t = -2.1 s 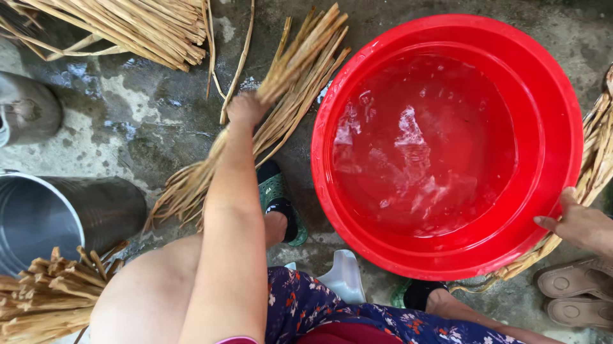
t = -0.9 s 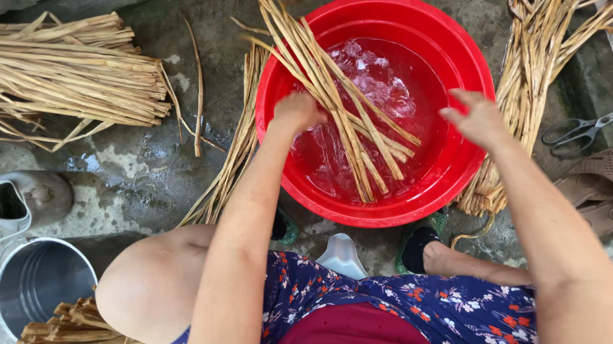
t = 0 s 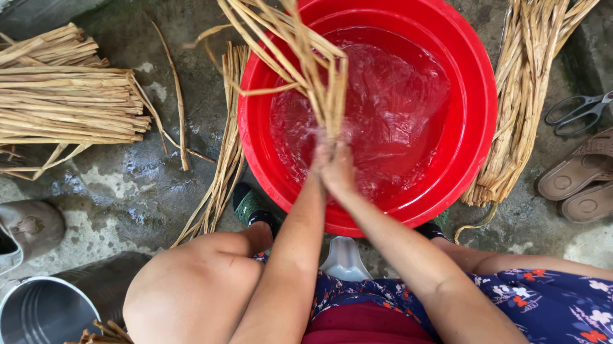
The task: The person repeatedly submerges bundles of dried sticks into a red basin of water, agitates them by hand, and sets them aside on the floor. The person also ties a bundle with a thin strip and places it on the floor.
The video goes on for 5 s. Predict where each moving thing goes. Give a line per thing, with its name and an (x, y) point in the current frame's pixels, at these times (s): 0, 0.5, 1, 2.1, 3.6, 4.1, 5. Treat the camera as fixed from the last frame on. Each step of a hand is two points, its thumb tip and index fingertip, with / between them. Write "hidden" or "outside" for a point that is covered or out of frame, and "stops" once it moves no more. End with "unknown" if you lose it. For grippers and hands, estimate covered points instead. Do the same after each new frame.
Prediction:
bundle of dried stalks: (324, 105) (325, 112) (330, 110) (380, 112) (358, 108) (379, 120) (348, 114)
left hand: (335, 131)/(349, 136) (323, 123)/(342, 126) (330, 118)/(342, 119) (371, 141)/(373, 142) (351, 108)/(365, 118) (391, 174)/(385, 163) (360, 122)/(353, 112)
right hand: (328, 146)/(339, 131) (321, 136)/(327, 123) (329, 136)/(335, 115) (369, 119)/(374, 113) (355, 114)/(358, 106) (365, 111)/(389, 92) (345, 109)/(344, 97)

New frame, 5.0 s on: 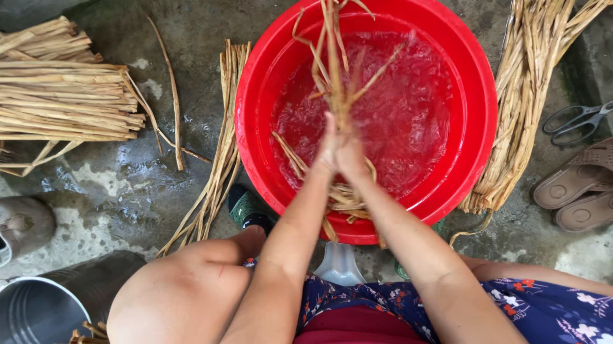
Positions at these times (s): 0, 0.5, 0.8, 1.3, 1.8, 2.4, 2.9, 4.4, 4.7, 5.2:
bundle of dried stalks: (342, 129) (358, 142) (380, 160) (345, 167) (348, 167) (363, 156) (355, 149) (347, 143) (351, 142) (351, 128)
left hand: (353, 137)/(347, 126) (360, 123)/(356, 123) (387, 169)/(389, 163) (323, 115)/(345, 114) (315, 114)/(329, 126) (304, 98)/(313, 106) (348, 119)/(367, 124) (359, 155)/(348, 146) (368, 152)/(353, 145) (352, 128)/(333, 122)
right hand: (339, 127)/(338, 114) (362, 120)/(361, 120) (370, 103)/(384, 94) (325, 133)/(325, 122) (322, 132)/(329, 126) (414, 106)/(412, 112) (351, 106)/(367, 88) outside outside (408, 105)/(408, 113)

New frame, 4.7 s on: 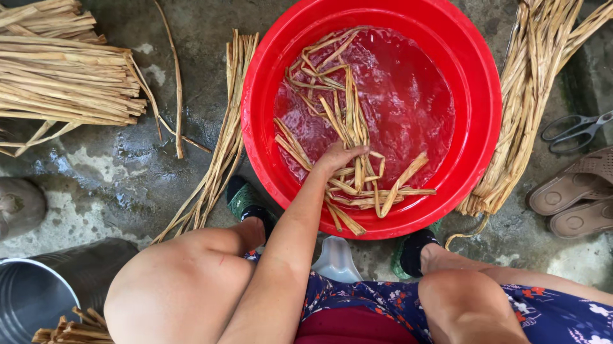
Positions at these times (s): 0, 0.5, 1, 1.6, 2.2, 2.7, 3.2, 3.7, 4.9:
bundle of dried stalks: (352, 139) (354, 124) (368, 123) (353, 122) (330, 128) (332, 126) (326, 121) (338, 107) (326, 125)
left hand: (368, 149)/(353, 142) (356, 123)/(336, 117) (364, 121)/(375, 126) (360, 115)/(346, 107) (337, 141)/(330, 132) (349, 163)/(343, 162) (352, 149)/(355, 154) (355, 132)/(362, 140) (350, 160)/(348, 157)
right hand: outside/(543, 343) (410, 105)/(409, 114) (368, 108)/(367, 104) (390, 103)/(384, 123) (389, 137)/(395, 131) (381, 150)/(380, 145) (362, 157)/(357, 153) (363, 145)/(371, 128) (383, 169)/(378, 167)

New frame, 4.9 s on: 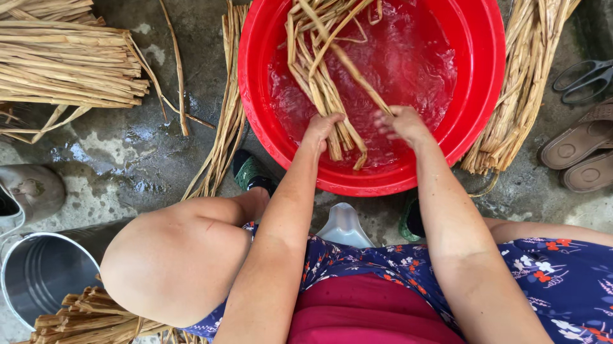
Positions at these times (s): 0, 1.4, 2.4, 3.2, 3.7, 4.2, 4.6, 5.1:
bundle of dried stalks: (321, 81) (320, 67) (370, 81) outside (373, 48) outside outside (366, 59)
left hand: (346, 114)/(344, 113) (348, 96)/(343, 105) (353, 46)/(338, 27) outside/(306, 14) outside outside (387, 2)/(420, 26) outside
right hand: (379, 122)/(374, 121) (344, 121)/(361, 89) (413, 128)/(427, 109) (580, 32)/(572, 32) (437, 121)/(446, 78) outside (469, 55)/(473, 53) (452, 141)/(454, 116)

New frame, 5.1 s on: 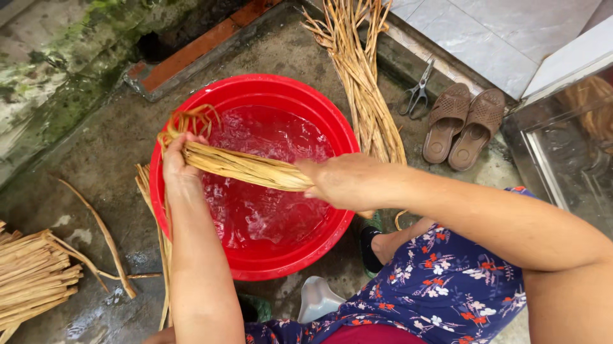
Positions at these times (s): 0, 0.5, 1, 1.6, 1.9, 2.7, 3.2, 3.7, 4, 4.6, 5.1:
bundle of dried stalks: (249, 167) (293, 65) (255, 147) (265, 113) (225, 131) (265, 156) (293, 86) (357, 80) (380, 78) (372, 93) hidden
left hand: (178, 132)/(182, 134) (103, 163)/(144, 156) (244, 117)/(250, 115) (183, 161)/(194, 171) (244, 173)/(246, 175) (246, 144)/(246, 142) (176, 148)/(194, 149) (204, 138)/(212, 138) (203, 153)/(208, 151) (114, 155)/(119, 153) (36, 271)/(23, 267)
right hand: (314, 195)/(312, 179) (398, 75)/(391, 77) (287, 189)/(290, 167) (374, 115)/(368, 106) (290, 163)/(291, 158) (327, 162)/(316, 145) (405, 105)/(398, 90) (458, 23)/(458, 17) (411, 111)/(415, 107) (393, 117)/(397, 108) (313, 122)/(311, 103)

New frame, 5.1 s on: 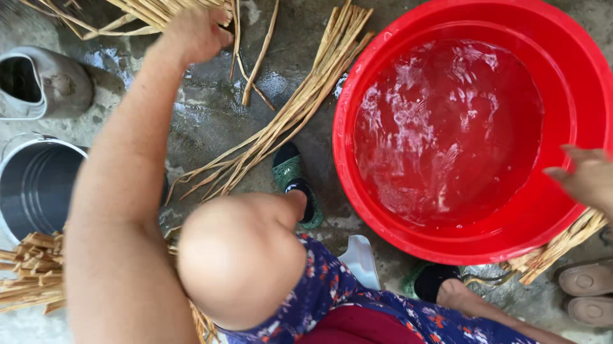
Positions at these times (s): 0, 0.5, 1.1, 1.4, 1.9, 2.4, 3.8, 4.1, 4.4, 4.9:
bundle of dried stalks: (292, 110) (292, 110) (292, 110) (292, 110) (292, 110) (292, 110) (283, 89) outside (584, 86) (452, 134)
single dried stalk: (265, 43) (265, 43) (223, 21) (207, 29) (221, 40) (319, 16) hidden hidden hidden hidden
thin bent dried stalk: (241, 67) (241, 67) (241, 67) (241, 67) (245, 45) (300, 9) hidden hidden hidden hidden
left hand: (229, 39)/(222, 23) (253, 96)/(256, 72) (225, 47)/(221, 35) (259, 76)/(260, 55) (268, 78)/(264, 78) (339, 93)/(318, 43) (292, 86)/(282, 79) outside (534, 33)/(551, 24) (412, 139)/(386, 117)
right hand: (539, 168)/(558, 148) (351, 154)/(365, 124) (333, 163)/(356, 124) (334, 164)/(358, 125) (333, 164)/(356, 124) (332, 165)/(357, 125) (333, 171)/(358, 131) (330, 173)/(360, 136) (337, 195)/(355, 156) (517, 150)/(518, 148)

